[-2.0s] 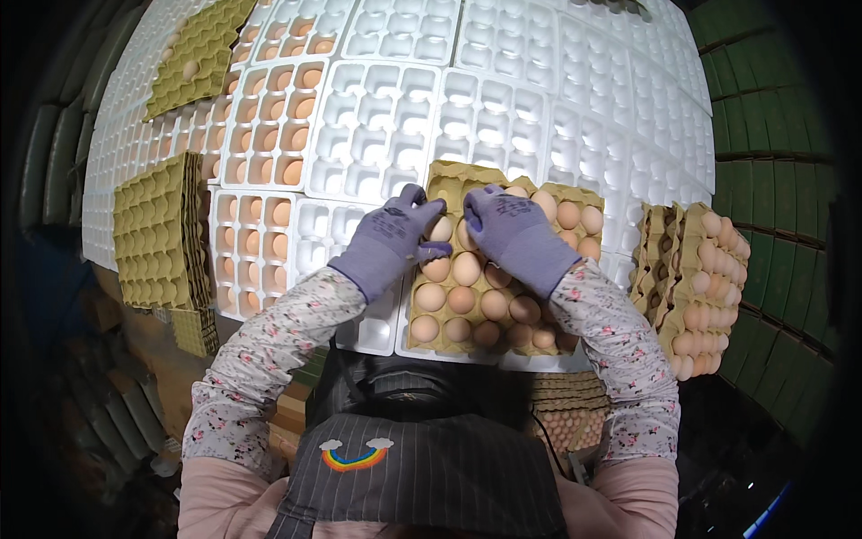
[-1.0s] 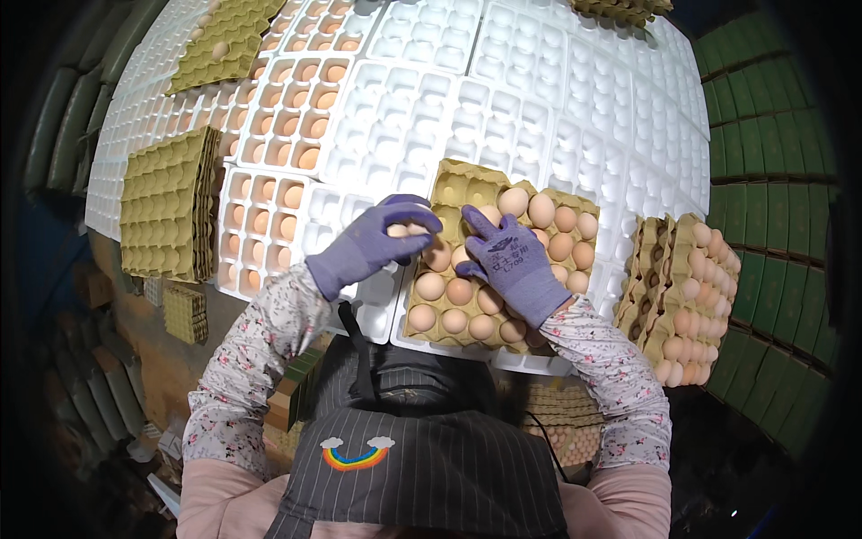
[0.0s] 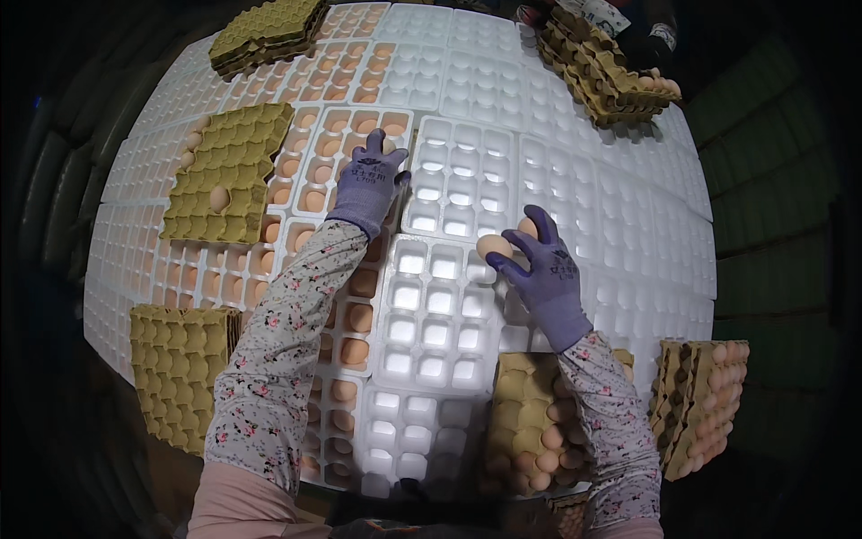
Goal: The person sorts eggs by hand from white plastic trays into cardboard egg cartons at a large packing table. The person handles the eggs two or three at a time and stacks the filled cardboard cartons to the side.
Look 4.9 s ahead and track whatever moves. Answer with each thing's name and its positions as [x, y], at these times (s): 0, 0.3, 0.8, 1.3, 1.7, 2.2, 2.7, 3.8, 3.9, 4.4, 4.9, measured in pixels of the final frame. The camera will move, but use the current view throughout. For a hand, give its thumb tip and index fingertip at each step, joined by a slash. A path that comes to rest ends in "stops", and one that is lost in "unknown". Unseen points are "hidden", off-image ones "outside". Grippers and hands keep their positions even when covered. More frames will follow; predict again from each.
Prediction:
handful of brown eggs: [385, 151] [425, 190] [421, 188] [416, 198] stops
handful of brown eggs: [509, 240] [467, 189] [474, 201] stops
handful of brown eggs: hidden hidden hidden [553, 376] [537, 391] [594, 356] [595, 360] [426, 251] [420, 263] [407, 266] [407, 266]
handful of brown eggs: hidden hidden hidden [588, 376] [579, 394] [618, 363] [659, 394] [478, 257] [474, 264] [469, 278] [469, 278]
left hand: [395, 176]/[401, 155] [437, 195]/[435, 160] [432, 196]/[426, 183] [549, 373]/[560, 342] [548, 393]/[546, 374] [599, 377]/[600, 360] [598, 355]/[588, 348] [444, 267]/[445, 243] [431, 259]/[429, 230] [413, 299]/[419, 266] [487, 467]/[502, 444]
right hand: [489, 259]/[503, 236] [475, 185]/[477, 170] [537, 237]/[537, 207] [582, 383]/[587, 350] [572, 408]/[583, 386] [610, 370]/[616, 353] [650, 398]/[653, 370] [463, 266]/[473, 256] [459, 273]/[472, 264] [543, 345]/[545, 324] [555, 440]/[559, 419]

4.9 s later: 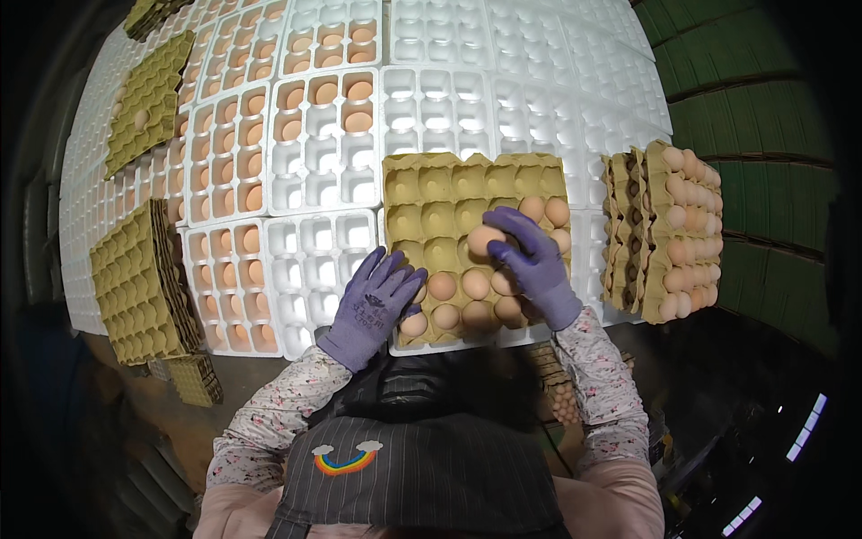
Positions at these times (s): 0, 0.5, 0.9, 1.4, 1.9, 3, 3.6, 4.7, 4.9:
handful of brown eggs: [408, 299] [437, 286] [390, 302] [289, 238] [293, 184] hidden hidden hidden hidden
handful of brown eggs: [488, 241] [475, 276] [461, 304] [414, 222] [318, 154] hidden hidden hidden hidden
handful of brown eggs: hidden hidden hidden hidden hidden [501, 245] [522, 210] [299, 235] [310, 238]
handful of brown eggs: hidden hidden hidden hidden hidden [563, 205] [577, 241] [365, 193] [367, 224]
left hand: [416, 306]/[424, 272] [443, 291]/[436, 261] [404, 331]/[405, 301] [304, 240]/[285, 221] [304, 202]/[293, 172] [498, 257]/[504, 222] [533, 218]/[519, 185] [331, 245]/[317, 215] [338, 249]/[327, 219]
right hand: [481, 256]/[477, 229] [469, 286]/[478, 272] [460, 333]/[452, 306] [412, 251]/[415, 213] [312, 159]/[300, 138] [577, 202]/[572, 178] [577, 247]/[570, 229] [365, 208]/[359, 183] [356, 235]/[354, 211]

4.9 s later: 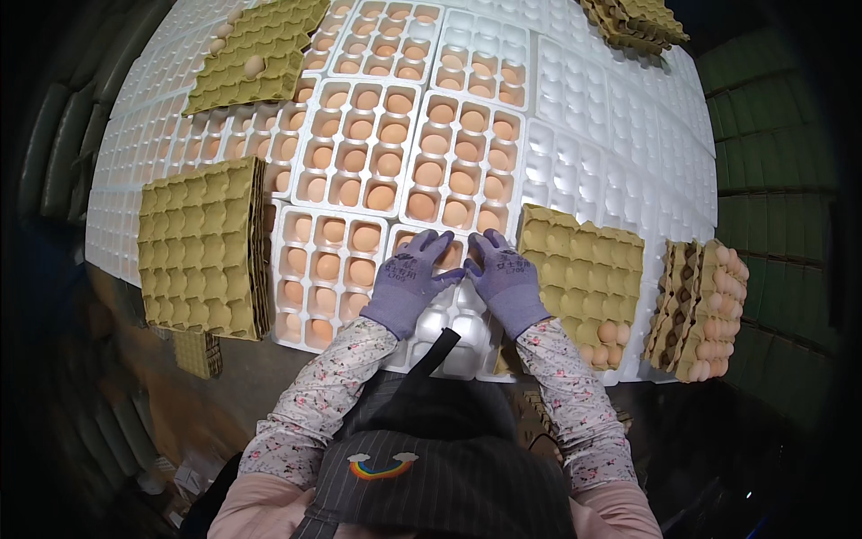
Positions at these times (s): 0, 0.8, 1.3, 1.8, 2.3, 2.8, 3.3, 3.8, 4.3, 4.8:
yellow-green cardboard egg tray: [574, 290] [574, 290] [574, 290] [574, 290] [574, 290] [574, 290] [574, 290] [582, 284] [231, 205] [169, 242]
handful of brown eggs: [482, 253] [474, 276] [474, 276] [474, 276] [474, 276] [474, 276] [474, 276] hidden hidden hidden
handful of brown eggs: hidden [516, 340] [553, 313] [542, 318] [394, 329] [398, 323] [396, 305] [396, 305] hidden hidden
handful of brown eggs: [610, 342] [617, 337] [623, 331] [629, 346] [508, 353] [431, 309] [447, 310] [447, 310] hidden hidden
left hand: [453, 269]/[447, 238] [545, 362]/[565, 343] [595, 331]/[600, 310] [586, 355]/[591, 333] [424, 368]/[411, 344] [400, 357]/[398, 328] [438, 350]/[429, 320] [527, 337]/[507, 300] [261, 324]/[197, 327] [180, 282]/[150, 320]
right hand: [472, 261]/[473, 239] [574, 361]/[581, 338] [613, 334]/[622, 307] [619, 350]/[622, 337] [496, 374]/[502, 344] [427, 319]/[418, 292] [589, 324]/[598, 299] [628, 320]/[633, 299] [411, 372]/[427, 300] [486, 391]/[500, 347]

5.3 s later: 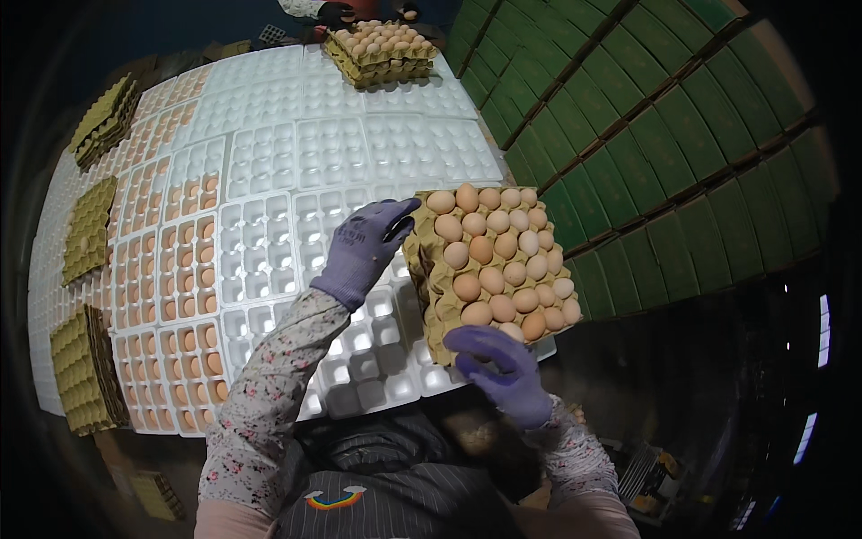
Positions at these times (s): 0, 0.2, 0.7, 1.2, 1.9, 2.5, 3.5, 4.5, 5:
handful of brown eggs: [444, 213] [437, 216] [442, 225] [442, 229] [429, 265] [249, 410] [263, 395] [263, 395] hidden
handful of brown eggs: [478, 205] [478, 205] [476, 207] [480, 204] [513, 248] [294, 396] [303, 385] [303, 385] hidden
handful of brown eggs: hidden hidden hidden hidden hidden hidden [471, 297] [456, 336] [278, 377]
handful of brown eggs: hidden hidden hidden hidden hidden hidden [518, 300] [535, 284] [433, 369]
left hand: [408, 226]/[411, 203] [440, 207]/[441, 183] [439, 236]/[429, 216] [442, 240]/[427, 220] [452, 295]/[435, 261] [274, 411]/[261, 389] [458, 303]/[461, 267] [474, 364]/[470, 329] [305, 385]/[274, 364]
right hand: [456, 366]/[454, 339] [498, 224]/[495, 211] [465, 219]/[459, 199] [482, 200]/[469, 195] [513, 273]/[509, 242] [301, 417]/[287, 394] [465, 375]/[461, 357] [541, 303]/[520, 286] [440, 403]/[422, 362]

